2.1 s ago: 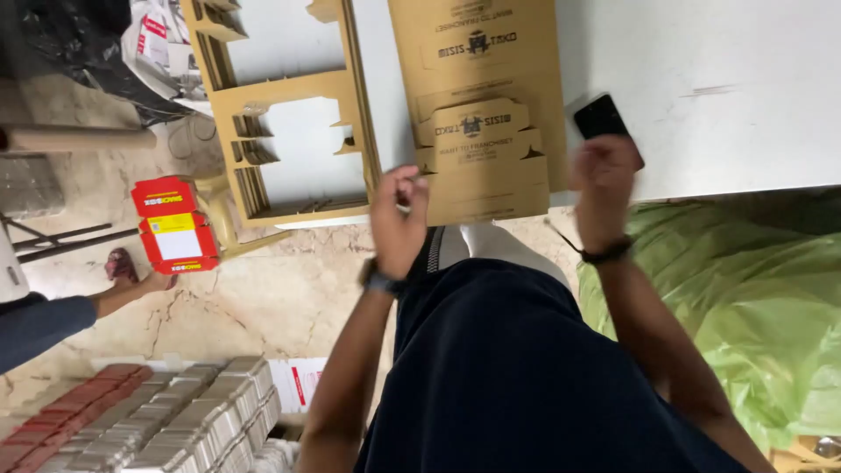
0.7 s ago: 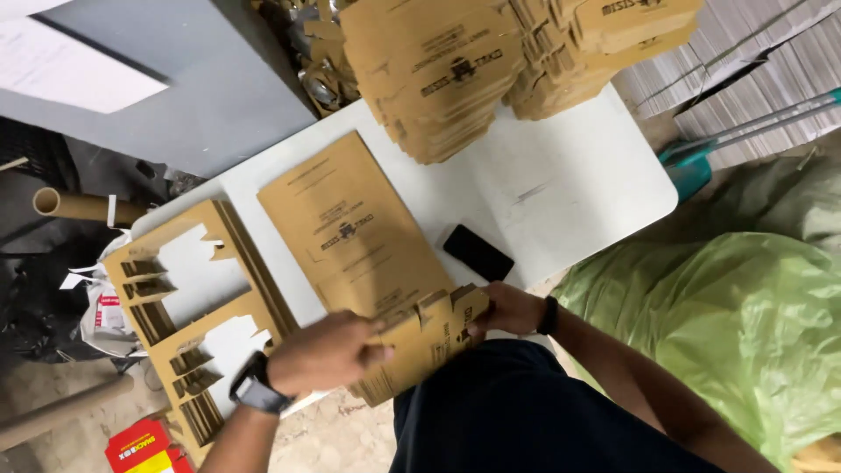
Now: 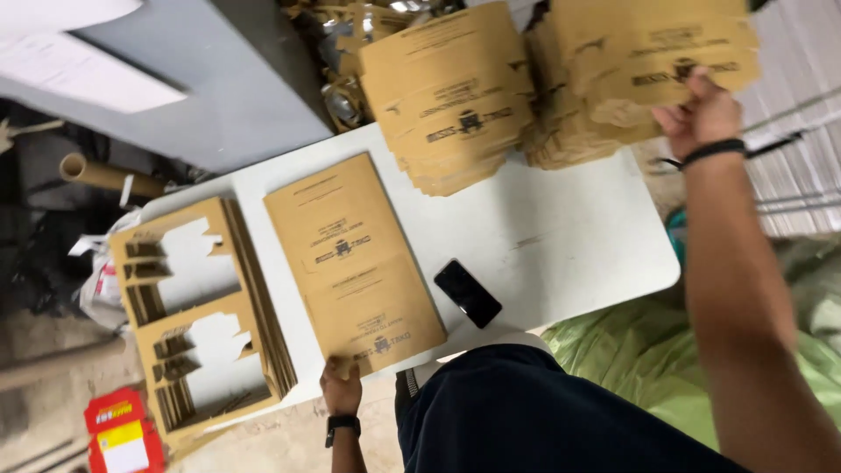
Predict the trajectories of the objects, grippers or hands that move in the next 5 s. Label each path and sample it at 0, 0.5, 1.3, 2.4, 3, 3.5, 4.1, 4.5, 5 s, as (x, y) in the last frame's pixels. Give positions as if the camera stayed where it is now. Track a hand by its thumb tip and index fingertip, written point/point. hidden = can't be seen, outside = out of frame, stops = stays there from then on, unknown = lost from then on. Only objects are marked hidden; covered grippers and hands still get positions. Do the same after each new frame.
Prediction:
bunch of brown die-cut box blanks: (664, 46) (614, 44) hidden hidden hidden hidden hidden hidden hidden
bunch of printed brown cardboard sheets: (355, 267) (355, 267) (355, 267) (355, 267) (355, 267) (345, 262) (339, 270) (329, 275) (337, 312)
left hand: (354, 363)/(327, 359) (342, 401)/(333, 396) (352, 371)/(344, 361) (349, 362)/(348, 349) (340, 375)/(337, 363) (330, 368)/(325, 372) (314, 357)/(325, 349) (295, 342)/(307, 336) (303, 388)/(320, 385)
right hand: (690, 79)/(692, 78) (662, 250)/(691, 268) (453, 348)/(463, 328) (472, 339)/(478, 329) (435, 339)/(445, 321) (432, 334)/(445, 317) (449, 307)/(441, 306) (415, 302)/(400, 289) (421, 335)/(406, 329)

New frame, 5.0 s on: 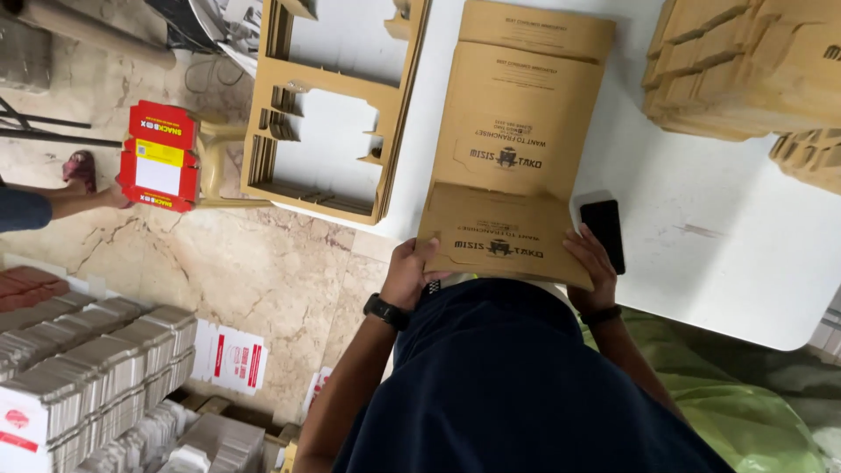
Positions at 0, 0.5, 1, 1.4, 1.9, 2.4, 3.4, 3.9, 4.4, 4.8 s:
bunch of printed brown cardboard sheets: (506, 181) (519, 140) (527, 141) (506, 192) (514, 159) stops
left hand: (439, 235)/(439, 239) (456, 150)/(438, 139) (452, 156)/(438, 156) (416, 229)/(450, 244) (462, 226)/(455, 218) (448, 272)/(437, 235) (455, 235)/(435, 241) (453, 269)/(448, 266) (449, 206)/(436, 216) (456, 214)/(442, 224)
right hand: (568, 256)/(562, 242) (584, 124)/(589, 161) (594, 163)/(590, 175) (580, 268)/(553, 265) (547, 244)/(560, 229) (542, 284)/(552, 229) (460, 245)/(468, 257) (461, 259)/(466, 270) (452, 198)/(463, 224) (449, 204)/(458, 215)

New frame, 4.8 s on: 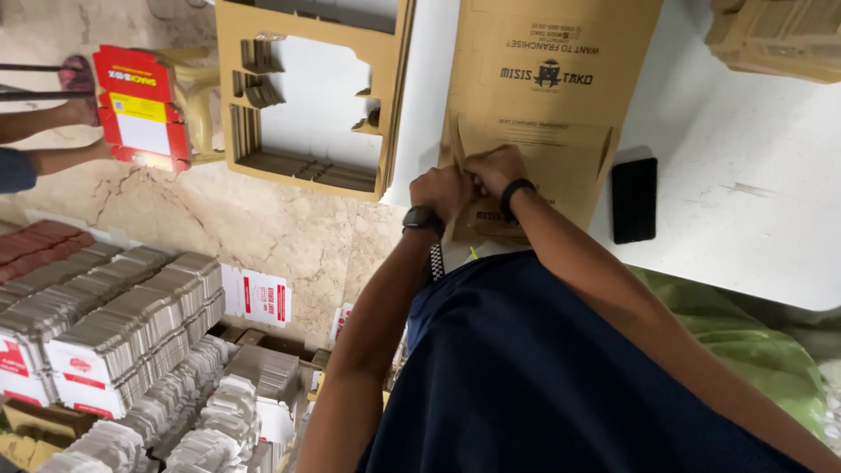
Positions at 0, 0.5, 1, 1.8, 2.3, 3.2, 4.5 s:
left hand: (469, 178)/(454, 187) (469, 173)/(448, 190) (462, 180)/(447, 186) (482, 176)/(457, 185) (462, 168)/(439, 169) (491, 167)/(477, 174) (604, 166)/(567, 91)
right hand: (461, 166)/(472, 177) (465, 186)/(478, 206) (470, 191)/(476, 209) (470, 192)/(476, 201) (467, 180)/(476, 192) (486, 175)/(485, 187) (564, 206)/(570, 220)

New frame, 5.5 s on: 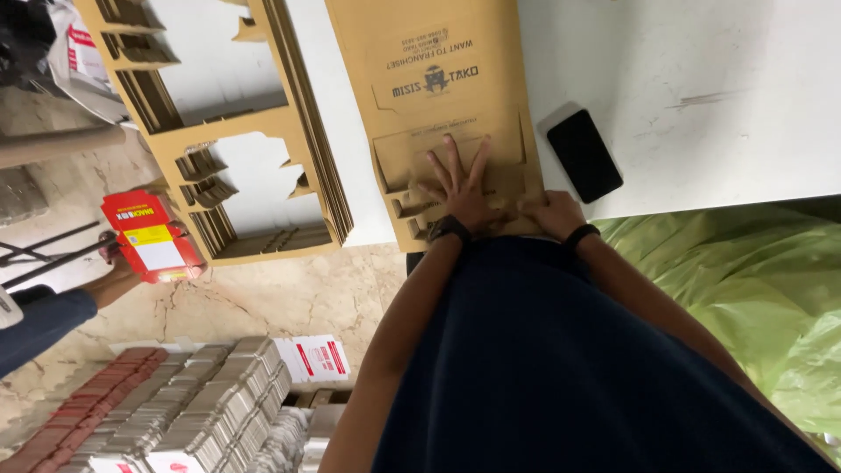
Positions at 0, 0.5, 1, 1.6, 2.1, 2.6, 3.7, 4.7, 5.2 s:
left hand: (514, 210)/(486, 138) (506, 203)/(484, 137) (514, 212)/(485, 137) (504, 202)/(488, 132) (504, 193)/(462, 134) (492, 187)/(458, 121) (486, 186)/(459, 121) (509, 180)/(457, 121) (492, 206)/(479, 180)
right hand: (517, 205)/(532, 203) (518, 196)/(515, 194) (511, 191)/(505, 197) (528, 186)/(530, 197) (522, 171)/(537, 178) (502, 176)/(524, 185) (504, 173)/(527, 189) (533, 132)/(526, 136) (534, 131)/(529, 143)

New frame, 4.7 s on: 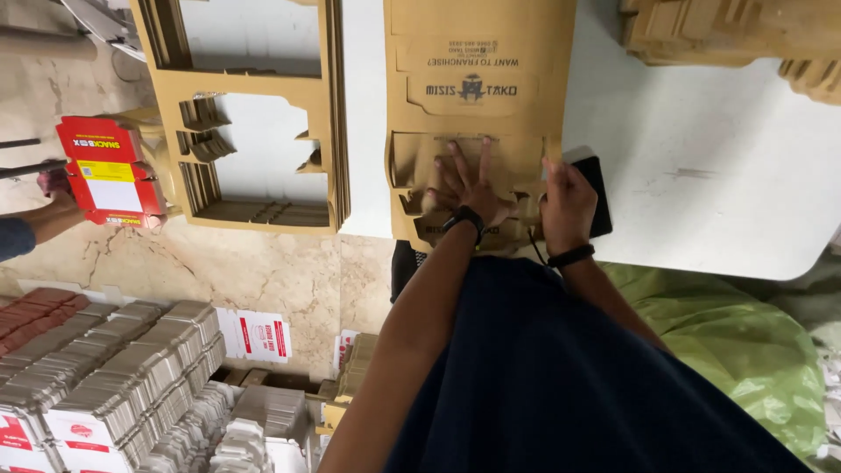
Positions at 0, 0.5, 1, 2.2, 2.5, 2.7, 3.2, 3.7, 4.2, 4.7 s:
bunch of printed brown cardboard sheets: (473, 121) (470, 119) (471, 128) (474, 127) (475, 129) (481, 125) (602, 155) outside (460, 141) (460, 126)
bunch of brown die-cut box blanks: hidden (469, 188) (474, 209) outside hidden hidden hidden hidden hidden hidden
left hand: (517, 204)/(483, 137) (496, 225)/(489, 198) (481, 231)/(475, 220) (471, 251)/(455, 253) (471, 251)/(467, 245) (477, 236)/(472, 229) (555, 203)/(494, 196) unknown
right hand: (553, 166)/(543, 168) (555, 166)/(544, 175) (491, 246)/(484, 248) outside (737, 126)/(727, 132) (576, 209)/(616, 186) (561, 219)/(597, 192) (522, 268)/(517, 260) (503, 200)/(504, 195) (501, 196)/(536, 193)

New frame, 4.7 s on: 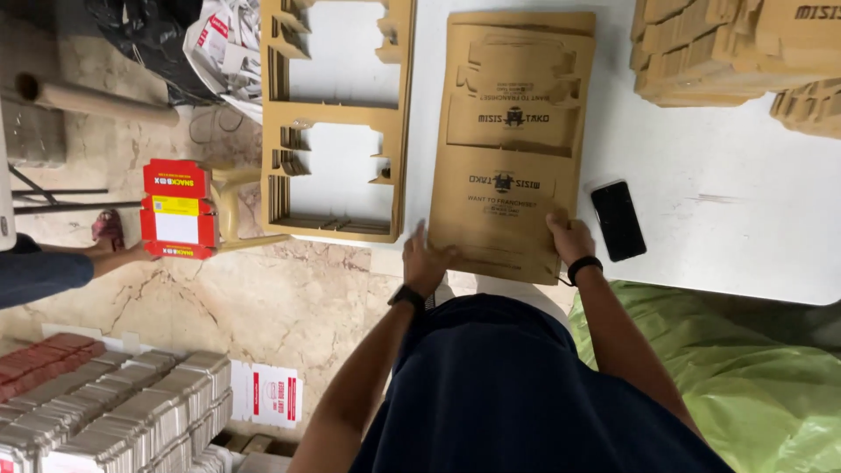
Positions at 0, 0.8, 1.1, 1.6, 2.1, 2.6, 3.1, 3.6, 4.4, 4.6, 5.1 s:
left hand: (460, 250)/(421, 219) (449, 278)/(428, 242) (449, 237)/(438, 224) (443, 240)/(433, 242) (448, 242)/(435, 242) (449, 245)/(440, 247) (438, 263)/(462, 263) (442, 263)/(460, 268) (520, 248)/(551, 204) (531, 237)/(539, 203) (459, 172)/(439, 171)
right hand: (545, 211)/(574, 216) (537, 173)/(550, 159) (490, 214)/(497, 230) (451, 246)/(456, 258) (472, 259)/(480, 267) (444, 245)/(460, 248) (482, 259)/(502, 270) (480, 258)/(498, 268) (551, 258)/(549, 283) (553, 258)/(550, 284) (548, 238)/(553, 243)

